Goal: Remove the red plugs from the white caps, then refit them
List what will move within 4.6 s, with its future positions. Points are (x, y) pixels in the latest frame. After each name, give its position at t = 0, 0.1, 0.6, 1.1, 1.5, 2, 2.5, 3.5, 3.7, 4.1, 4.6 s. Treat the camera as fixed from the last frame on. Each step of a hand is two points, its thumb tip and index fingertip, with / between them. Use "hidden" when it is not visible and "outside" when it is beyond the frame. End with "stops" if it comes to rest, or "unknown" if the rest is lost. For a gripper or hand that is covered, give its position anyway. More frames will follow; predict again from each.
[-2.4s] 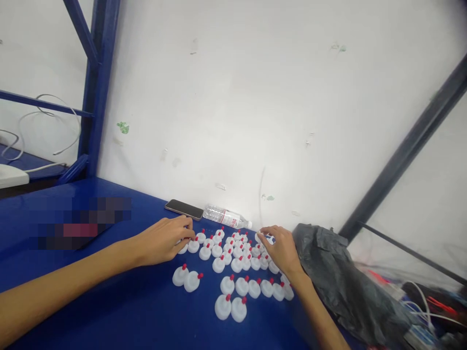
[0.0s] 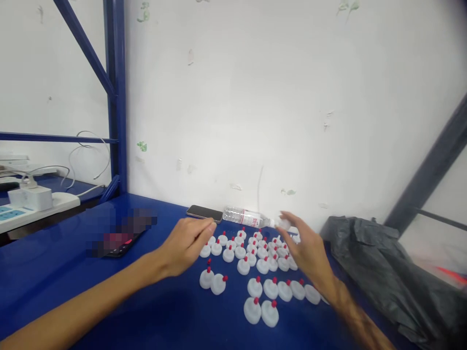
white cap: hidden hidden hidden (261, 235) (249, 229) (232, 253) (228, 246) hidden hidden hidden hidden
white cap: hidden hidden hidden hidden hidden hidden hidden hidden hidden (261, 233) (244, 223)
red plug: hidden hidden hidden hidden (251, 222) (224, 251) hidden hidden hidden hidden hidden
left hand: (215, 227)/(202, 243) (209, 227)/(202, 238) (207, 244)/(208, 249) (203, 255)/(205, 257) (215, 241)/(217, 241) (224, 254)/(219, 255) (224, 236)/(206, 249) (211, 250)/(208, 257) (212, 250)/(208, 257) (212, 252)/(205, 259) (214, 241)/(211, 250)
right hand: (277, 231)/(275, 219) (287, 226)/(284, 221) (267, 225)/(268, 231) (260, 230)/(256, 237) (252, 237)/(243, 227) (231, 262)/(225, 256) (239, 251)/(226, 251) (264, 232)/(256, 226) (270, 227)/(271, 244) (267, 227)/(259, 235) (244, 222)/(238, 225)

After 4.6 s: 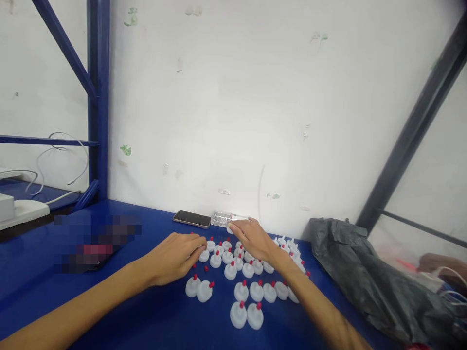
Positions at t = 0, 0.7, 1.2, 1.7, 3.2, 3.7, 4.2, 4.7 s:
white cap: (231, 228) (209, 239) (210, 237) (238, 221) hidden hidden hidden hidden
white cap: hidden hidden hidden (188, 250) (184, 249) (200, 239) (209, 239) (240, 219)
red plug: hidden hidden hidden (190, 241) (186, 241) (194, 239) (203, 237) hidden
left hand: (201, 248)/(198, 257) (202, 237)/(197, 243) (200, 237)/(197, 243) (189, 209)/(175, 228) (184, 237)/(184, 243) (200, 233)/(199, 238) (202, 238)/(198, 246) unknown
right hand: (231, 227)/(226, 231) (212, 246)/(199, 218) (210, 246)/(200, 223) (235, 220)/(229, 217) (235, 222)/(239, 231) (211, 242)/(211, 225) (209, 246)/(204, 234) (237, 219)/(229, 214)

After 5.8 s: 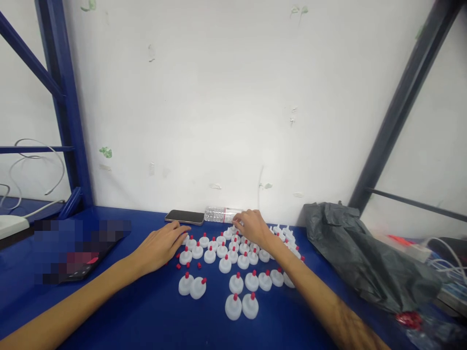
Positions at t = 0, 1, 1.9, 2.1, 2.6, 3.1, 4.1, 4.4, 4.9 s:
white cap: (185, 240) (200, 233) (243, 200) (249, 204) hidden hidden hidden hidden hidden
white cap: (185, 257) (185, 257) (185, 257) (185, 257) (185, 257) (185, 257) (202, 239) (203, 238) (228, 221)
red plug: (187, 249) (187, 249) (187, 249) (187, 249) (187, 249) (187, 249) (193, 236) hidden hidden
left hand: (185, 233)/(190, 228) (191, 234)/(196, 232) (185, 223)/(172, 238) (180, 228)/(177, 236) (177, 238)/(183, 238) (180, 241)/(181, 248) (193, 235)/(197, 235) (194, 240)/(193, 246) (187, 239)/(183, 247)
right hand: (235, 220)/(235, 224) (198, 240)/(195, 226) (240, 203)/(236, 197) (248, 206)/(244, 200) (257, 218)/(261, 216) (255, 217)/(263, 220) (195, 247)/(192, 235) (197, 247)/(193, 239) (221, 222)/(222, 220)

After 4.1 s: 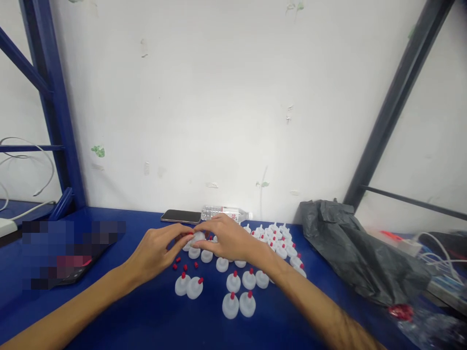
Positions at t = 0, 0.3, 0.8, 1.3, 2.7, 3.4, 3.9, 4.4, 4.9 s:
white cap: (198, 238) (200, 238) (225, 220) hidden hidden hidden hidden hidden hidden
white cap: (188, 244) (188, 244) (188, 244) (188, 244) (216, 215) hidden hidden hidden hidden
white cap: (194, 253) (194, 253) (194, 253) (194, 253) (194, 253) (194, 253) (193, 255) (196, 241) (200, 236)
left hand: (190, 235)/(193, 235) (190, 240)/(189, 246) (184, 239)/(180, 247) (181, 250)/(180, 256) (187, 223)/(175, 245) (187, 249)/(189, 251) (194, 248)/(199, 249) (194, 239)/(194, 240) (193, 238)/(191, 244)
right hand: (191, 247)/(188, 235) (194, 246)/(189, 239) (218, 221)/(219, 220) (218, 226)/(218, 231) (217, 222)/(208, 218) (224, 219)/(224, 219) (225, 222)/(223, 228) (219, 219)/(219, 223) (193, 248)/(189, 225)

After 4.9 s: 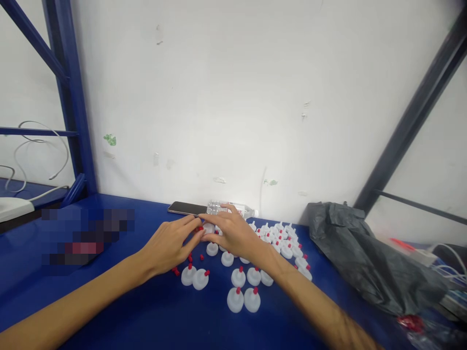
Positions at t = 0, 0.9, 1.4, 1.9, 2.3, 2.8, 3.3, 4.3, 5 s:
white cap: (208, 229) (206, 228) (249, 210) hidden hidden hidden hidden hidden hidden
white cap: (206, 234) (206, 234) (206, 234) (206, 234) (206, 234) (206, 234) (206, 234) (206, 234) (244, 204)
red plug: hidden hidden (208, 227) (208, 227) (208, 227) (208, 227) (208, 227) (198, 230) hidden
left hand: (200, 231)/(198, 237) (202, 228)/(198, 241) (195, 234)/(191, 241) (192, 243)/(196, 248) (192, 243)/(198, 244) (195, 245)/(194, 251) (196, 242)/(198, 246) (201, 232)/(198, 238) unknown
right hand: (200, 240)/(197, 218) (199, 234)/(195, 223) (244, 207)/(246, 209) (239, 220)/(242, 222) (238, 222)/(240, 225) (239, 224)/(239, 225) (228, 216)/(228, 219) (205, 239)/(200, 235) (242, 204)/(238, 201)

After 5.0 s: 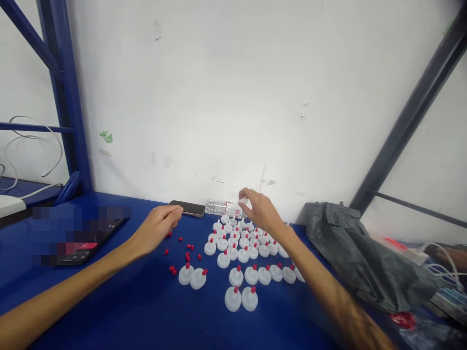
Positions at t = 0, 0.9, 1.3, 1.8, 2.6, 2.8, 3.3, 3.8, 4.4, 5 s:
white cap: hidden hidden (228, 229) (212, 227) (203, 222) (234, 212) hidden hidden hidden hidden
white cap: hidden hidden hidden hidden hidden (213, 238) (213, 238) (213, 233) (203, 229) (220, 225)
red plug: hidden hidden hidden hidden hidden hidden hidden (214, 225) (195, 226) hidden
right hand: (241, 204)/(237, 201) (245, 219)/(243, 220) (223, 231)/(224, 229) (209, 233)/(203, 226) (210, 223)/(205, 219) (228, 213)/(227, 212) (222, 226)/(226, 227) (214, 230)/(214, 229) (200, 238)/(195, 226) (216, 224)/(217, 222)

